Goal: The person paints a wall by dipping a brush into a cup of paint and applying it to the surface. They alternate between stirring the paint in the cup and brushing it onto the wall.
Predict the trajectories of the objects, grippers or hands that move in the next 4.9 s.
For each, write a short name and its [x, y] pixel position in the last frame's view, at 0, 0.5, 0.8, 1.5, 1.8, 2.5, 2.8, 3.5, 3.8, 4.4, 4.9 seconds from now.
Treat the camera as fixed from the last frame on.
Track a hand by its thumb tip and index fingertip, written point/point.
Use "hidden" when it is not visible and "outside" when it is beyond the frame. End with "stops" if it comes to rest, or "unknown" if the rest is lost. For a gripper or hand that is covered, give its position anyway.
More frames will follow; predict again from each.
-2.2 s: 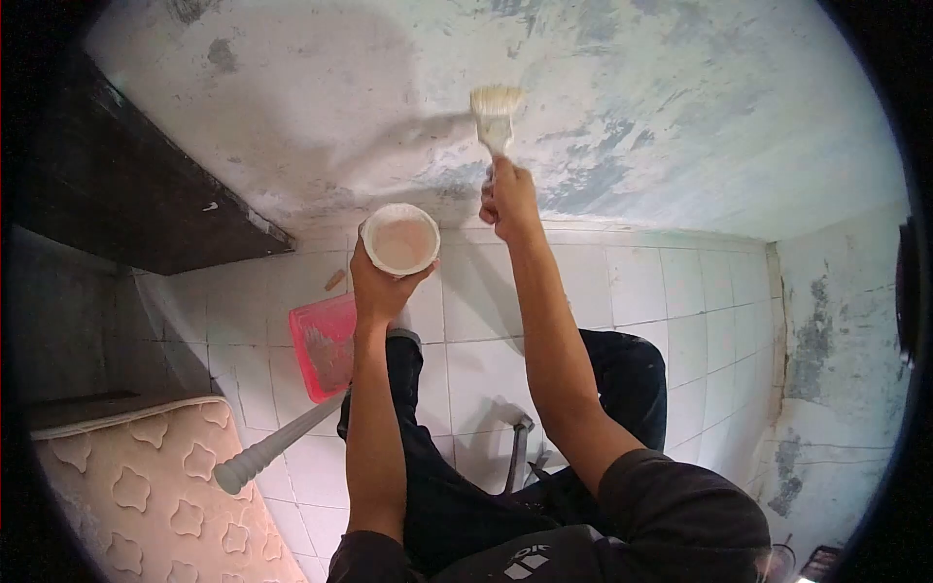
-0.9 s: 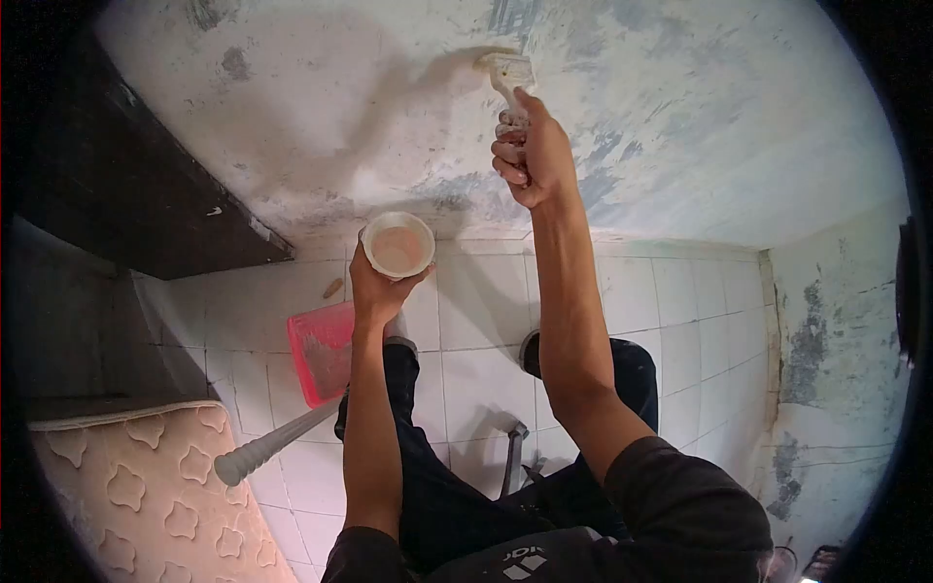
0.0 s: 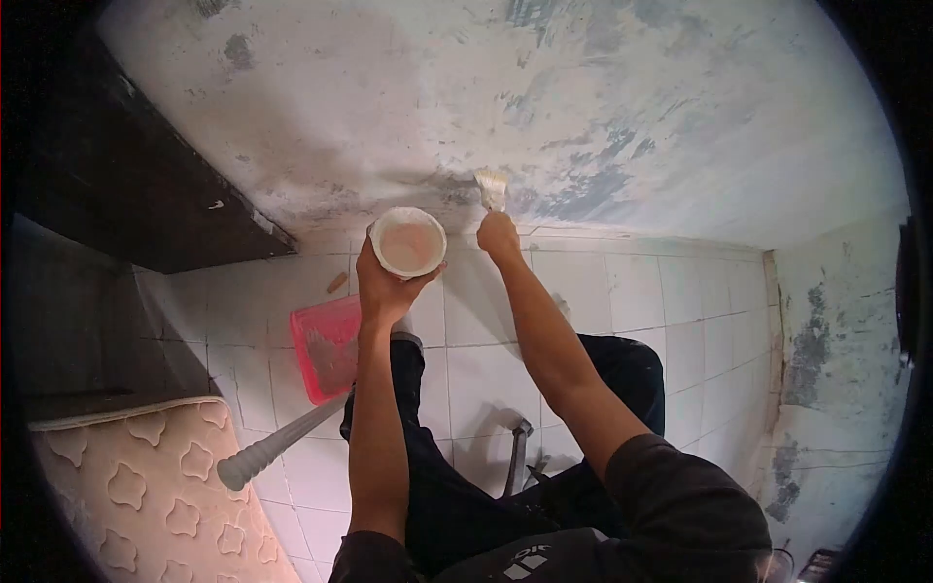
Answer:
white paint cup: [408, 242] [411, 240] [411, 240] [408, 240] [407, 243] [400, 240] [398, 242] [401, 243] [404, 243] [403, 243] [449, 306]
white flat paintbrush: [493, 197] [492, 196] [514, 142] [516, 113] [490, 178] [489, 204] [513, 146] [554, 64] [504, 144] [487, 209] outside
left hand: [442, 264]/[402, 225] [445, 262]/[405, 221] [444, 262]/[406, 223] [443, 260]/[404, 222] [442, 266]/[402, 225] [434, 262]/[394, 224] [433, 264]/[392, 226] [437, 267]/[398, 226] [438, 267]/[397, 226] [439, 268]/[398, 226] [486, 328]/[446, 284]
right hand: [486, 226]/[492, 224] [495, 218]/[496, 217] [512, 171]/[520, 179] [507, 151]/[520, 158] [492, 206]/[496, 207] [495, 225]/[497, 222] [509, 168]/[521, 181] [551, 109]/[568, 119] [512, 178]/[518, 179] [498, 223]/[499, 219] [599, 34]/[598, 38]

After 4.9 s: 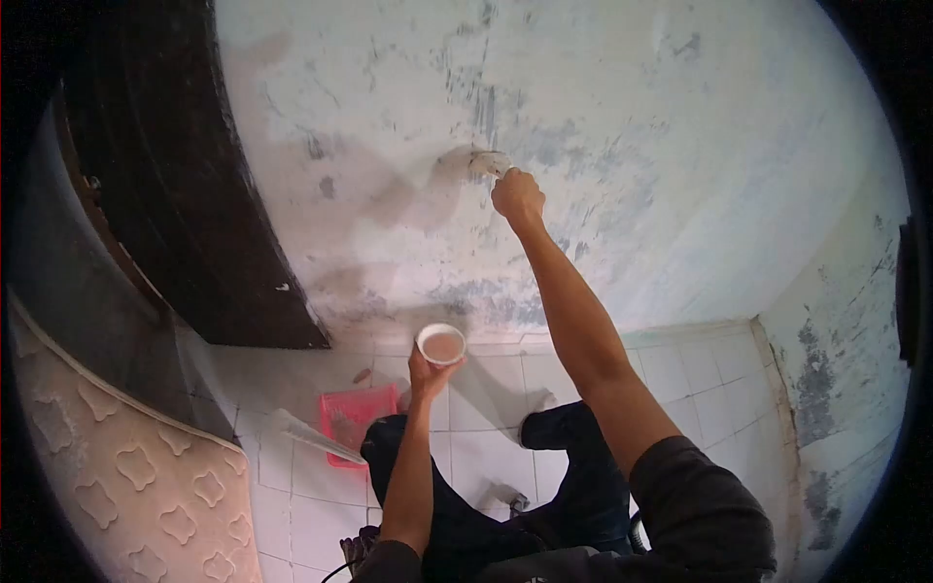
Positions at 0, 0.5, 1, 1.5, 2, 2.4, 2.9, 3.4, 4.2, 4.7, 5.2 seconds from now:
white paint cup: [440, 345] [462, 408] [453, 415] [460, 399] [465, 405] [457, 412] [467, 416] [480, 422] [483, 415] stops
white flat paintbrush: [494, 166] [538, 261] [535, 198] [497, 245] [510, 176] [539, 124] [509, 372] [536, 389] [515, 146] [496, 229] [506, 103]
left hand: [463, 360]/[439, 333] [490, 425]/[458, 396] [479, 432]/[455, 405] [485, 412]/[458, 389] [493, 424]/[463, 389] [484, 427]/[459, 401] [494, 433]/[462, 404] [502, 440]/[475, 411] [488, 421]/[478, 398] [503, 430]/[477, 400] [498, 431]/[475, 399]
right hand: [503, 185]/[507, 186] [545, 285]/[548, 303] [529, 222]/[531, 230] [495, 252]/[497, 265] [515, 171]/[521, 179] [541, 134]/[546, 156] [539, 386]/[541, 402] [560, 413]/[553, 424] [501, 177]/[501, 179] [504, 247]/[503, 245] [523, 98]/[521, 94]

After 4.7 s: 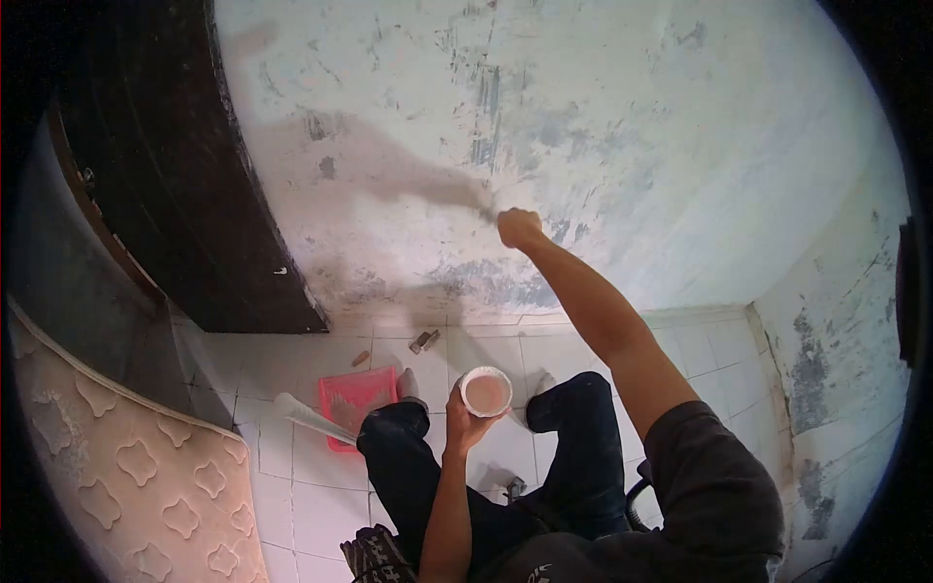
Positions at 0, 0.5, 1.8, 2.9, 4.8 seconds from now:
white flat paintbrush: [499, 208] [513, 83] [481, 140] [476, 199] [478, 221]
left hand: [508, 410]/[481, 379] [503, 411]/[479, 379] [503, 409]/[478, 379] [485, 406]/[468, 384] [481, 407]/[469, 387]
right hand: [507, 227]/[506, 225] [530, 79]/[528, 75] [492, 134]/[492, 129] [467, 219]/[467, 221] [474, 242]/[476, 244]

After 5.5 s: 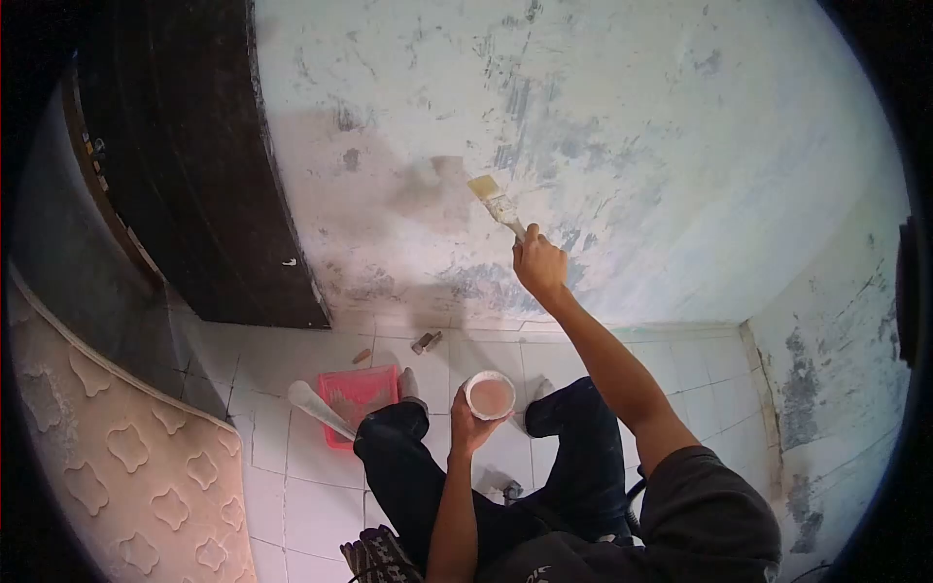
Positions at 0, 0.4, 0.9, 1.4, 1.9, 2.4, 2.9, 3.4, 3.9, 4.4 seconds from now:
white flat paintbrush: [499, 206] [501, 194] [505, 81] [499, 157] [510, 105] [483, 180] [482, 231] [505, 66] [501, 135] [483, 258]
left hand: [512, 413]/[485, 383] [513, 421]/[486, 391] [495, 405]/[486, 386] [485, 396]/[484, 381] [511, 417]/[485, 386] [508, 413]/[481, 384] [501, 411]/[480, 386] [508, 419]/[482, 388] [498, 415]/[472, 385] [478, 402]/[478, 388]
right hand: [519, 241]/[530, 240] [530, 224]/[521, 250] [505, 102]/[505, 124] [497, 180]/[494, 197] [503, 150]/[519, 145] [481, 208]/[485, 212] [493, 253]/[492, 254] [516, 83]/[521, 76] [490, 166]/[498, 166] [483, 284]/[482, 281]

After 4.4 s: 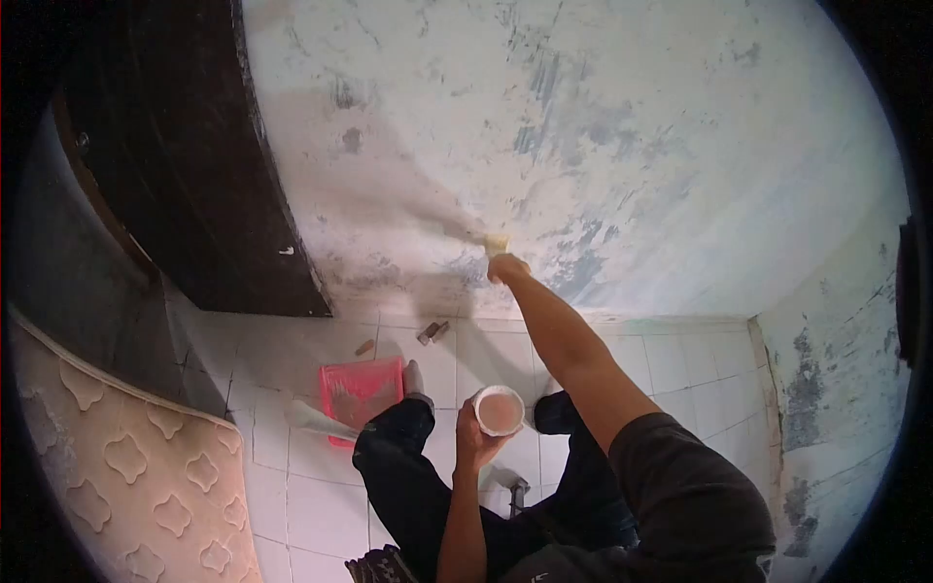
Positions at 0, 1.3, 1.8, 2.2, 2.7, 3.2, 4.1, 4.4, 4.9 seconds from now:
white paint cup: [499, 411] [501, 415] [498, 416] [509, 431] [513, 430] [537, 440] [541, 436] [535, 433] [536, 431]
white flat paintbrush: [497, 249] [550, 73] [505, 307] [554, 381] [562, 443] [557, 444] [559, 437] stops
left hand: [493, 412]/[492, 395] [499, 416]/[496, 397] [519, 434]/[495, 402] [529, 448]/[504, 417] [530, 442]/[506, 414] [550, 459]/[535, 421] [561, 460]/[544, 418] [550, 452]/[533, 413] [558, 453]/[538, 416]
right hand: [498, 278]/[495, 274] [541, 109]/[542, 107] [521, 326]/[525, 324] [574, 414]/[562, 423] [586, 456]/[590, 459] [574, 445]/[581, 442] [582, 437]/[583, 439] [571, 438]/[576, 438] [578, 439]/[575, 441]

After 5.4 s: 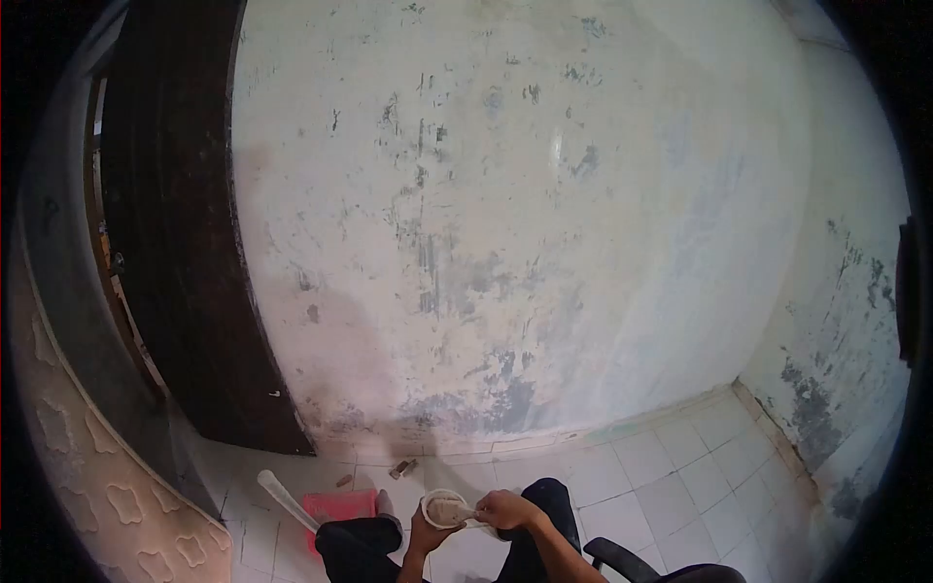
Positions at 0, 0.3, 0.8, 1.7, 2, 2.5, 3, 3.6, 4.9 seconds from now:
white paint cup: [443, 510] [443, 509] [447, 510] [440, 492] [443, 440] [460, 397] [459, 392] [421, 400] [412, 427]
white flat paintbrush: [459, 513] [460, 515] [463, 507] [465, 487] [474, 435] [492, 393] [486, 384] [441, 198] [421, 147]
left hand: [465, 525]/[443, 499] [464, 524]/[439, 499] [469, 526]/[447, 498] [463, 505]/[438, 482] [467, 458]/[444, 430] [482, 415]/[462, 387] [480, 411]/[460, 385] [444, 418]/[420, 388] [434, 445]/[410, 413]
right hand: [477, 516]/[480, 516] [481, 516]/[482, 514] [482, 513]/[476, 506] [490, 493]/[487, 487] [498, 439]/[493, 442] [518, 399]/[512, 406] [512, 393]/[507, 399] [458, 217]/[459, 214] [432, 137]/[431, 138]

